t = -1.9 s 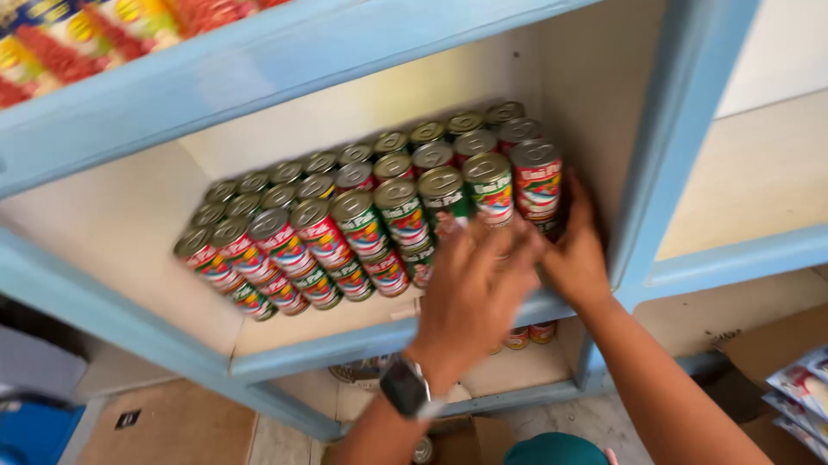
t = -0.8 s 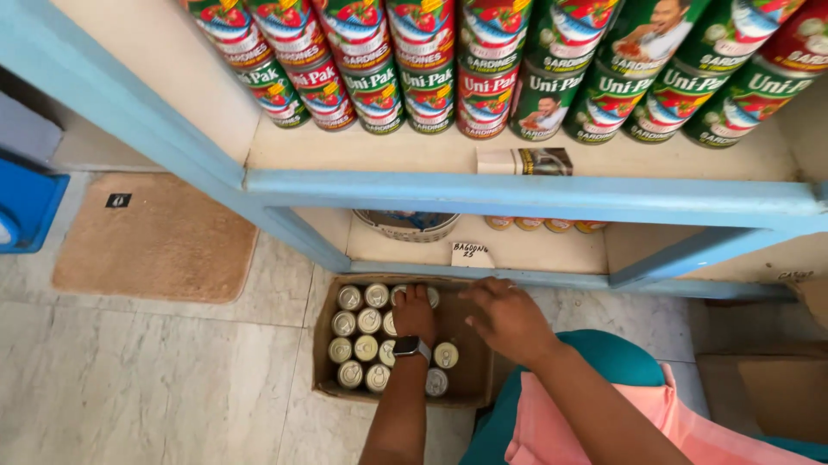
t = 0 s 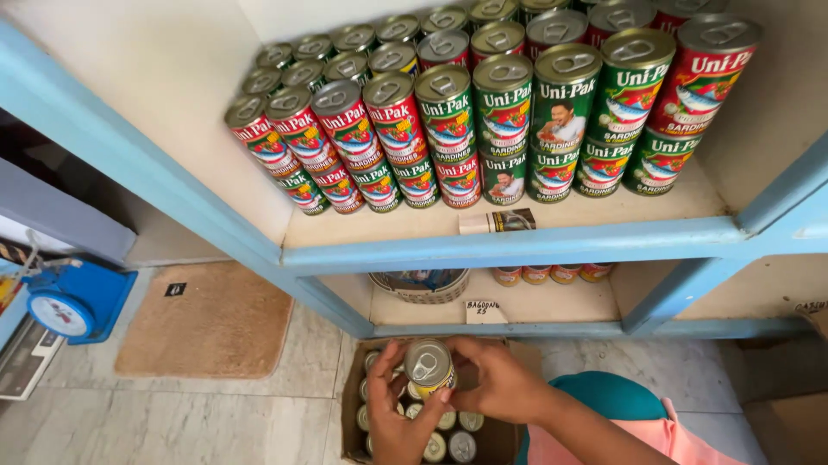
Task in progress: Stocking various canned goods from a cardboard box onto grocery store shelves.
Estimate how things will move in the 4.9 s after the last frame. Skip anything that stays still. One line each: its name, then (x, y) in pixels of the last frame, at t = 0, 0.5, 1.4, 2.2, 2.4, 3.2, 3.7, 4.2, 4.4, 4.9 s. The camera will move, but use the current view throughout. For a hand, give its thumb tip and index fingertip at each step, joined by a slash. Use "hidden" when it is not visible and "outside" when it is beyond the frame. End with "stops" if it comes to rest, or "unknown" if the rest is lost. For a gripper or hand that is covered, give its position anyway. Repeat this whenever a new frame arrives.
yellow Argentina corned beef can: (430, 368) (373, 299) (358, 229) (318, 222) (319, 224) (326, 219) (323, 216) (309, 205) stops
left hand: (444, 390)/(393, 343) (395, 326)/(349, 280) (361, 241)/(339, 191) (312, 233)/(301, 182) (308, 226)/(299, 184) (301, 219)/(304, 192) (311, 227)/(307, 191) (407, 340)/(405, 328) (444, 384)/(442, 365) (452, 387)/(447, 370)
right hand: (445, 404)/(434, 355) (397, 332)/(380, 268) (370, 267)/(360, 209) (379, 269)/(359, 235) (380, 270)/(361, 237) (384, 267)/(365, 237) (385, 264)/(368, 235) (423, 318)/(404, 307) (481, 376)/(474, 360) (493, 401)/(495, 386)

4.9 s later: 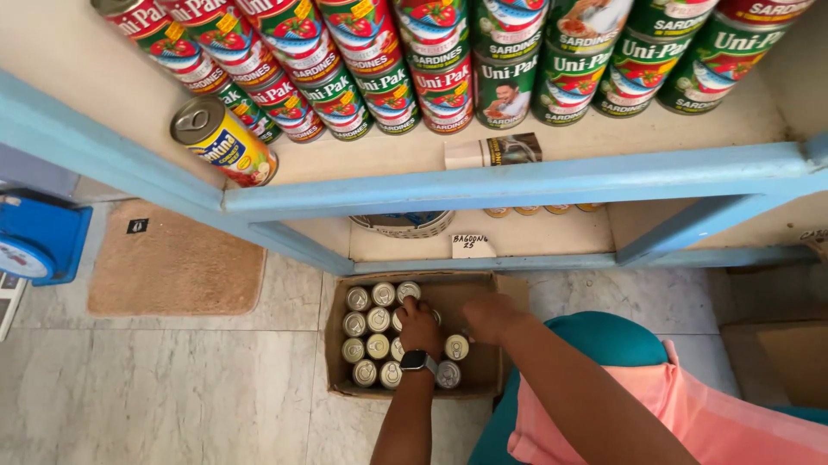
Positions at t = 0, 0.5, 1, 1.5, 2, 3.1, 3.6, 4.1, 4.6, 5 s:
yellow Argentina corned beef can: (433, 318) (424, 319) (337, 291) (290, 169) (293, 154) (295, 134) (294, 139) (286, 118) stops
green Uni-Pak sardine can: (455, 346) (455, 346) (455, 346) (455, 346) (455, 346) (455, 346) (455, 346) (455, 346) (457, 332) (400, 298)
left hand: (430, 323)/(425, 308) (433, 338)/(415, 294) (370, 315)/(298, 274) (309, 206)/(261, 136) (311, 183)/(272, 103) (305, 166)/(278, 93) (296, 169)/(273, 96) (428, 306)/(430, 293) (458, 342)/(456, 316) (402, 313)/(357, 274)
right hand: (471, 338)/(473, 323) (449, 335)/(433, 298) (374, 298)/(350, 234) (351, 198)/(325, 140) (354, 210)/(329, 161) (354, 222)/(327, 164) (355, 221)/(325, 166) (361, 199)/(334, 165) (362, 196)/(334, 163) (359, 182)/(332, 161)

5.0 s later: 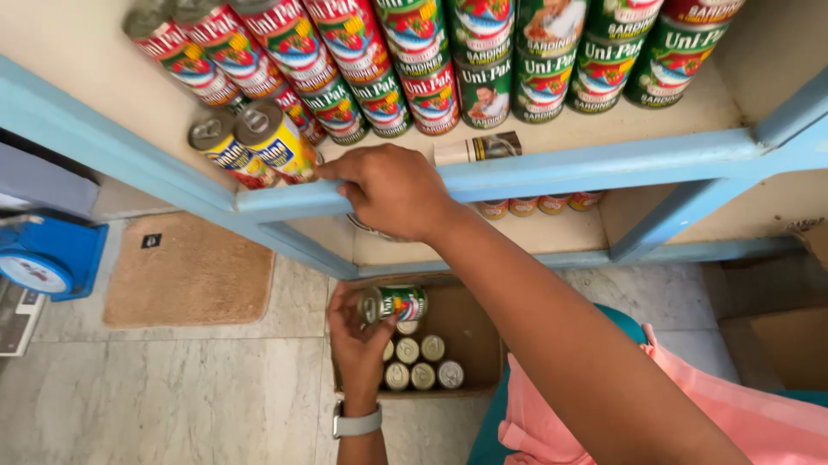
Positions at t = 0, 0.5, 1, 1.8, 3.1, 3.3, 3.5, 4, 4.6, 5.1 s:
green Uni-Pak sardine can: (392, 305) (302, 208) (320, 162) (315, 138) stops
green Uni-Pak sardine can: (432, 347) (432, 347) (432, 347) (432, 347) (434, 346) (434, 342) (428, 327) (356, 298) (369, 170) (375, 151)
left hand: (395, 318)/(351, 283) (327, 236)/(249, 198) (332, 191)/(297, 121) (333, 166)/(309, 112) (448, 351)/(432, 334) (439, 344)/(425, 330) (433, 338)/(414, 314) (349, 320)/(299, 249) (387, 210)/(354, 118) (379, 172)/(365, 103)
right hand: (344, 193)/(318, 175) (379, 188)/(319, 141) (346, 190)/(338, 129) (342, 172)/(351, 135) (339, 170)/(349, 119) (344, 169)/(350, 114) (366, 157)/(350, 104) (383, 296)/(352, 247) (412, 217)/(401, 130) (433, 200)/(441, 156)

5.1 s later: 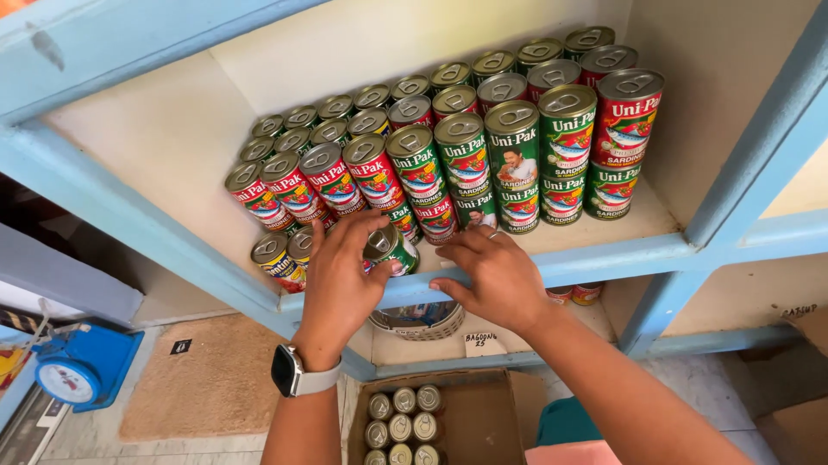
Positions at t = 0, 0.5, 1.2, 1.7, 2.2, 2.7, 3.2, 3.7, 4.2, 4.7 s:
red Uni-Pak can with silver lid: outside outside outside outside outside (470, 458) (434, 409) (430, 355) (425, 314) (417, 312)
left hand: (393, 266)/(384, 219) (401, 259)/(398, 226) (400, 262)/(400, 233) (409, 407)/(414, 396) outside/(465, 463) (481, 459)/(459, 451) (455, 425)/(421, 380) (453, 375)/(412, 332) (441, 341)/(396, 305) (433, 337)/(388, 301)
right hand: (436, 286)/(440, 253) (437, 287)/(442, 254) (440, 289)/(446, 252) (437, 296)/(444, 242) (433, 425)/(423, 407) outside/(484, 436) (459, 430)/(439, 384) (463, 368)/(434, 316) (463, 267)/(472, 248) (468, 263)/(469, 244)

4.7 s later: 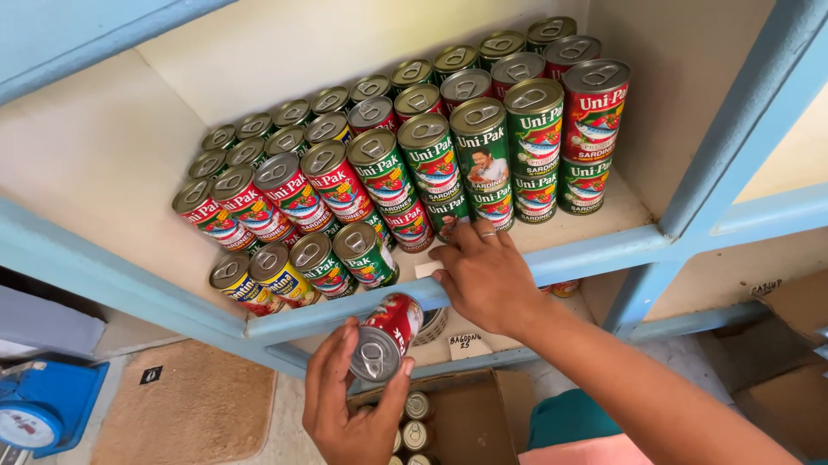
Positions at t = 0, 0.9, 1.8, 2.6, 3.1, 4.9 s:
red Uni-Pak can with silver lid: (386, 337) (424, 248) (403, 246) (408, 244) stops
small cardboard price tag: (433, 267) (485, 257) (500, 322) hidden hidden (509, 320)
left hand: (406, 360)/(353, 328) (443, 259)/(416, 227) (409, 268)/(402, 227) (394, 265)/(414, 234) (403, 257)/(413, 235) unknown
right hand: (439, 274)/(439, 253) (511, 252)/(499, 241) (483, 329)/(462, 309) (405, 275)/(427, 222) (407, 274)/(427, 216) (423, 275)/(429, 223)

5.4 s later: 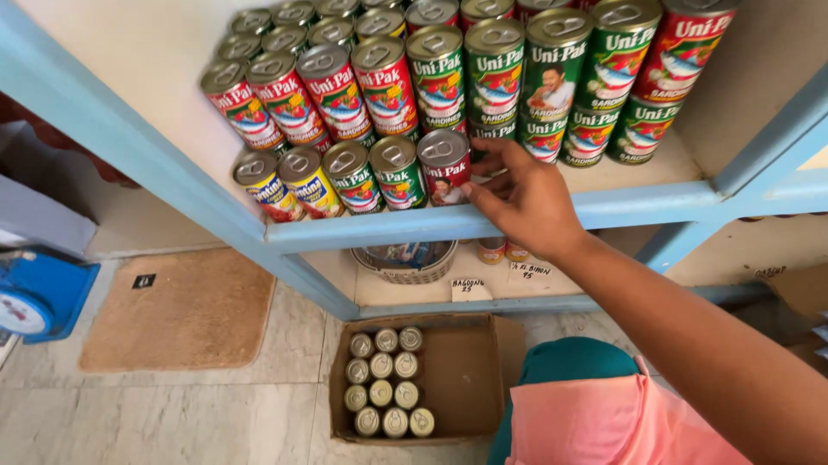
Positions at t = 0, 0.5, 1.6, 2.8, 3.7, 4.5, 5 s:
red Uni-Pak can with silver lid: (446, 167) (430, 171) (436, 168) stops
red Uni-Pak can with gold lid: (422, 421) (422, 421) (416, 408) (459, 309) (499, 160) stops
right hand: (469, 192)/(477, 145) (458, 194)/(463, 150) (452, 387)/(445, 360) (477, 333)/(466, 269) (498, 191)/(518, 137) (495, 195)/(515, 130) (494, 195)/(510, 130)

